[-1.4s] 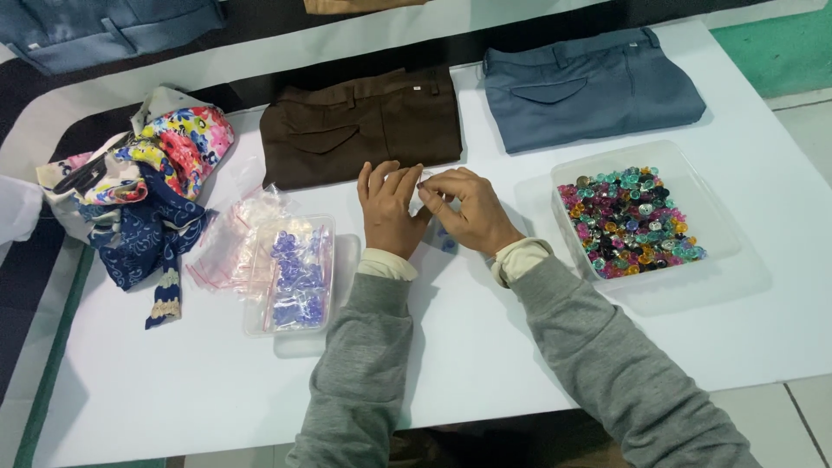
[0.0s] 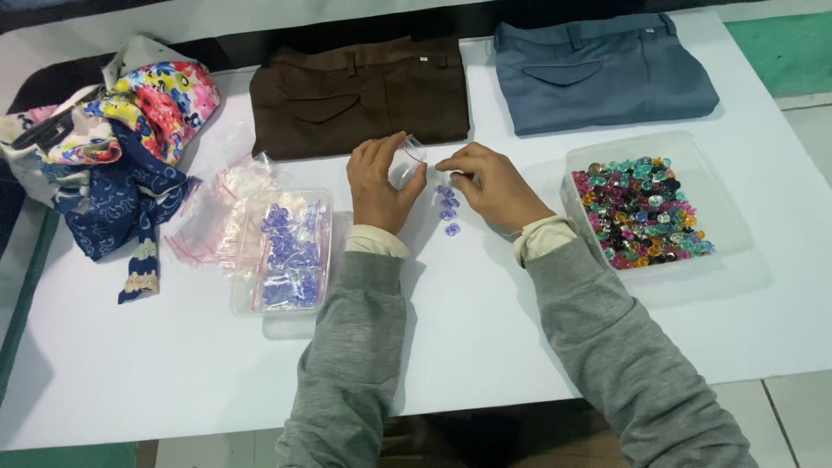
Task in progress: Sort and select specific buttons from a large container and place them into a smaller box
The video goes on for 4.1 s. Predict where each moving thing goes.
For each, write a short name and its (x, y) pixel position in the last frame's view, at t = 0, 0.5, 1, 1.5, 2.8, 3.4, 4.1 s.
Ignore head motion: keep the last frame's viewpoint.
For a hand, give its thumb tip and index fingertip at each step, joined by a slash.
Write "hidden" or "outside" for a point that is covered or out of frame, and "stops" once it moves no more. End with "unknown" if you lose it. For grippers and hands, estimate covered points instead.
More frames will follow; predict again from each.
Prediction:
small clear zip bag: (408, 161) (412, 161) (420, 167) (424, 172) (413, 163) (424, 165) (438, 166)
purple translucent button: (443, 191) (440, 188) (447, 169) hidden (405, 179) hidden hidden
left hand: (424, 165)/(406, 134) (429, 165)/(410, 135) (435, 172)/(416, 140) (442, 179)/(424, 143) (435, 166)/(410, 134) (441, 170)/(420, 137) (458, 174)/(438, 139)
right hand: (456, 175)/(437, 166) (443, 187)/(438, 177) (452, 170)/(449, 163) (462, 138)/(458, 132) (473, 130)/(468, 122) (460, 201)/(445, 194) (464, 151)/(456, 136)

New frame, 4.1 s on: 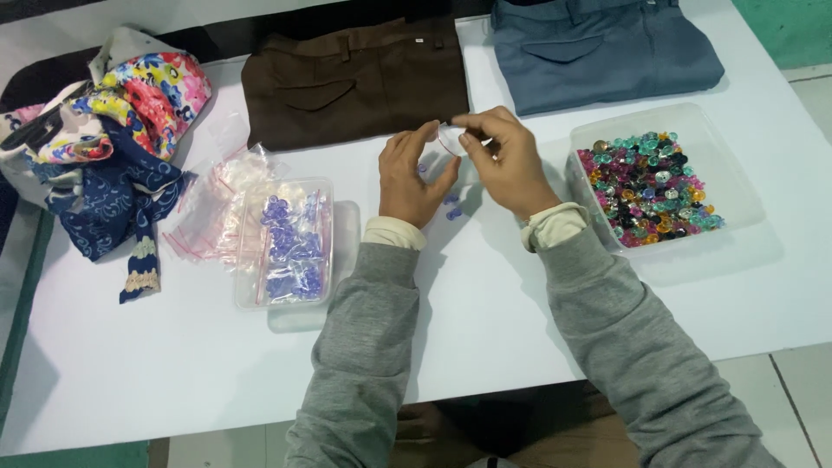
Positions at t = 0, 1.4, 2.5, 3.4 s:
small clear zip bag: (438, 151) (407, 146) (445, 150) (421, 154)
left hand: (458, 159)/(437, 123) (433, 146)/(402, 123) (462, 162)/(442, 123) (440, 160)/(420, 129)
right hand: (464, 134)/(456, 119) (498, 146)/(496, 125) (468, 121)/(464, 100) (461, 176)/(455, 172)

